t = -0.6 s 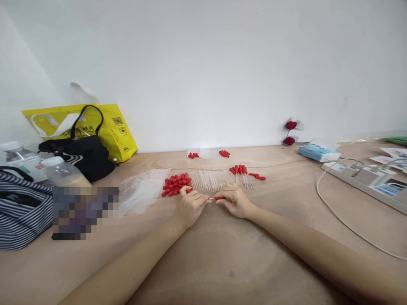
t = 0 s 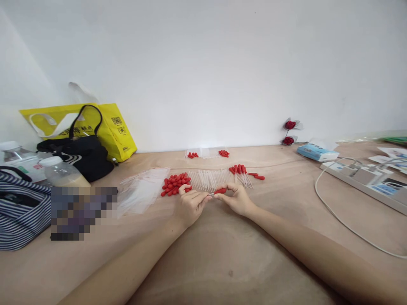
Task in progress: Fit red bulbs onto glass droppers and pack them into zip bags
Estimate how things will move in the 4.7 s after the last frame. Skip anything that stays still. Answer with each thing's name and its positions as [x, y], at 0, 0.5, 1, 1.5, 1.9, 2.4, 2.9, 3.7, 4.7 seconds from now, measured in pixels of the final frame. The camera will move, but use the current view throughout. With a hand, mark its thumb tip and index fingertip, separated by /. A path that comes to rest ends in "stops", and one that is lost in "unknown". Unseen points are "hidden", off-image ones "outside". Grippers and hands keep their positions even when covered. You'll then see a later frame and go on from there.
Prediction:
red rubber bulb: [221, 191] [239, 162] [238, 167] hidden hidden hidden hidden hidden hidden
clear glass dropper tube: [211, 194] [238, 175] [236, 178] hidden hidden hidden hidden hidden hidden
red rubber bulb: [253, 175] [253, 175] [253, 175] [253, 175] [253, 175] [253, 175] [255, 172] [218, 189] [219, 196]
clear glass dropper tube: hidden hidden hidden hidden [217, 181] [206, 187] [206, 190] [209, 190] [211, 196]
left hand: [210, 196]/[210, 198] [202, 190]/[205, 196] [201, 189]/[204, 198] [202, 191]/[205, 200] [203, 189]/[205, 195] [199, 185]/[199, 186] [202, 192]/[206, 192] [202, 193]/[208, 192] [204, 198]/[209, 199]
right hand: [214, 196]/[216, 193] [235, 165]/[238, 160] [233, 169]/[237, 168] [232, 178]/[234, 180] [219, 181]/[223, 187] [214, 187]/[216, 189] [252, 173]/[253, 174] [218, 192]/[214, 191] [217, 199]/[214, 198]

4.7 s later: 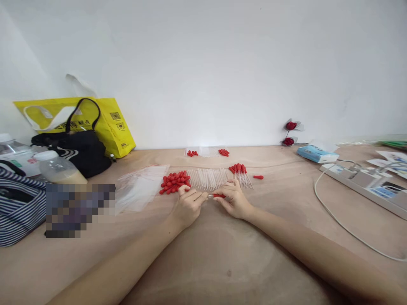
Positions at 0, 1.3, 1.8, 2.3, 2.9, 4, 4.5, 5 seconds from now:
red rubber bulb: [219, 196] [248, 162] [247, 166] [246, 165] hidden hidden hidden hidden
clear glass dropper tube: [210, 196] [250, 174] [249, 179] [250, 179] hidden hidden hidden hidden
red rubber bulb: [258, 177] [258, 177] [258, 177] [258, 177] [258, 177] hidden [259, 172] [219, 192]
left hand: [202, 197]/[208, 198] [207, 197]/[210, 194] [207, 197]/[210, 197] [207, 197]/[209, 199] [206, 197]/[209, 199] [202, 189]/[204, 188] [204, 194]/[208, 193] [202, 193]/[207, 193]
right hand: [216, 199]/[213, 198] [245, 162]/[247, 161] [243, 167]/[245, 167] [243, 166]/[243, 167] [230, 178]/[230, 179] [238, 182]/[238, 184] [256, 175]/[255, 175] [218, 193]/[214, 192]

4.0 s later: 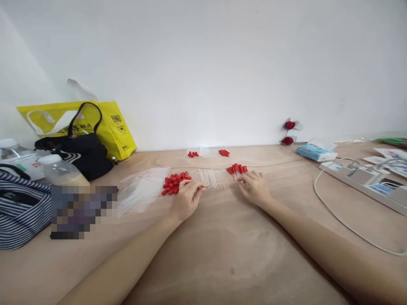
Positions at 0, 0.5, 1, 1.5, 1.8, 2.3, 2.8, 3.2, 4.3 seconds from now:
red rubber bulb: hidden [259, 171] [220, 191] [221, 195] [221, 198] [221, 199] [221, 198] [222, 197] [238, 159]
clear glass dropper tube: [205, 187] [210, 191] [211, 192] [213, 196] [213, 198] [213, 198] [213, 199] [214, 198] [235, 176]
left hand: [204, 189]/[205, 188] [205, 194]/[210, 193] [204, 193]/[208, 193] [203, 196]/[212, 197] [205, 199]/[213, 199] [206, 200]/[214, 200] [207, 200]/[215, 200] [207, 199]/[214, 200] [206, 191]/[210, 188]
right hand: [239, 182]/[239, 183] [257, 174]/[256, 174] [219, 193]/[215, 192] [218, 197]/[216, 198] [217, 200]/[216, 200] [216, 200]/[216, 200] [214, 201]/[216, 202] [216, 199]/[219, 201] [234, 165]/[235, 160]

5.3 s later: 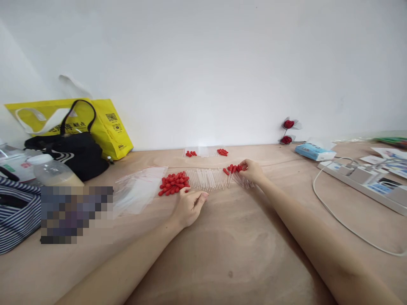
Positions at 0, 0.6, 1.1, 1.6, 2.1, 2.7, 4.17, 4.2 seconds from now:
red rubber bulb: [244, 166] [246, 165] [245, 165] hidden hidden [253, 170] stops
clear glass dropper tube: [244, 179] [248, 179] hidden hidden hidden [258, 181] stops
left hand: [206, 194]/[209, 200] [206, 194]/[209, 200] [206, 195]/[209, 201] [206, 194]/[209, 201] [206, 194]/[209, 201] [184, 180]/[183, 179] [206, 210]/[206, 199] [205, 209]/[206, 197]
right hand: [242, 172]/[240, 168] [241, 170]/[243, 168] [241, 171]/[244, 167] [235, 170]/[238, 171] [233, 174]/[237, 173] [226, 177]/[230, 181] [227, 201]/[229, 195] [226, 202]/[228, 194]

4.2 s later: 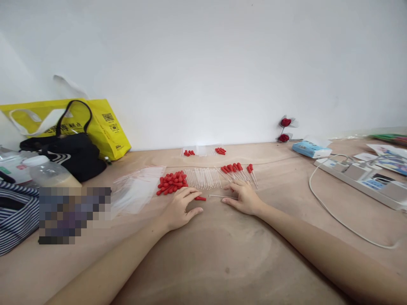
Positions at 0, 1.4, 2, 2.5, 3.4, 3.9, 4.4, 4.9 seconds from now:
red rubber bulb: [200, 199] [199, 193] [204, 203] [206, 206] [205, 201] [210, 188] [249, 168] [249, 168]
clear glass dropper tube: [218, 196] [211, 193] [214, 203] [214, 204] [214, 201] [222, 190] [250, 177] hidden
left hand: [203, 208]/[204, 196] [202, 194]/[205, 194] [206, 203]/[208, 205] [208, 204]/[209, 206] [207, 202]/[210, 201] [208, 204]/[206, 188] [203, 202]/[203, 199] [203, 203]/[203, 200]
right hand: [224, 200]/[225, 193] [215, 196]/[214, 198] [219, 203]/[215, 204] [219, 204]/[217, 206] [217, 202]/[218, 200] [226, 189]/[227, 190] [250, 174]/[250, 173] [233, 180]/[238, 185]

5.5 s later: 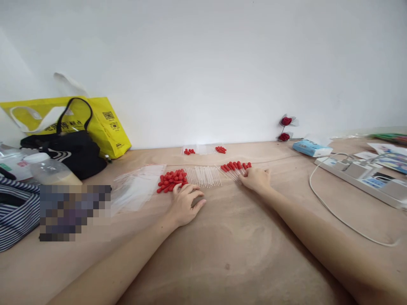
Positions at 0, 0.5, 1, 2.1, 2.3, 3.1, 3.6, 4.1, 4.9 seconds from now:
red rubber bulb: hidden hidden hidden [170, 175] [191, 181] [200, 192] [200, 195] [203, 200] [212, 177]
clear glass dropper tube: hidden hidden [223, 176] [215, 196] [214, 197] [212, 192] [211, 195] [212, 199] [223, 181]
left hand: [203, 200]/[204, 198] [201, 198]/[201, 195] [177, 176]/[172, 175] [176, 171]/[174, 173] [191, 183]/[190, 183] [202, 194]/[203, 194] [203, 195]/[204, 197] [206, 201]/[207, 204] [202, 197]/[203, 189]
right hand: [242, 175]/[246, 181] [228, 174]/[229, 177] [225, 174]/[228, 179] [221, 199]/[225, 199] [220, 198]/[224, 198] [221, 195]/[217, 195] [222, 198]/[211, 197] [223, 200]/[214, 202] [228, 184]/[224, 184]

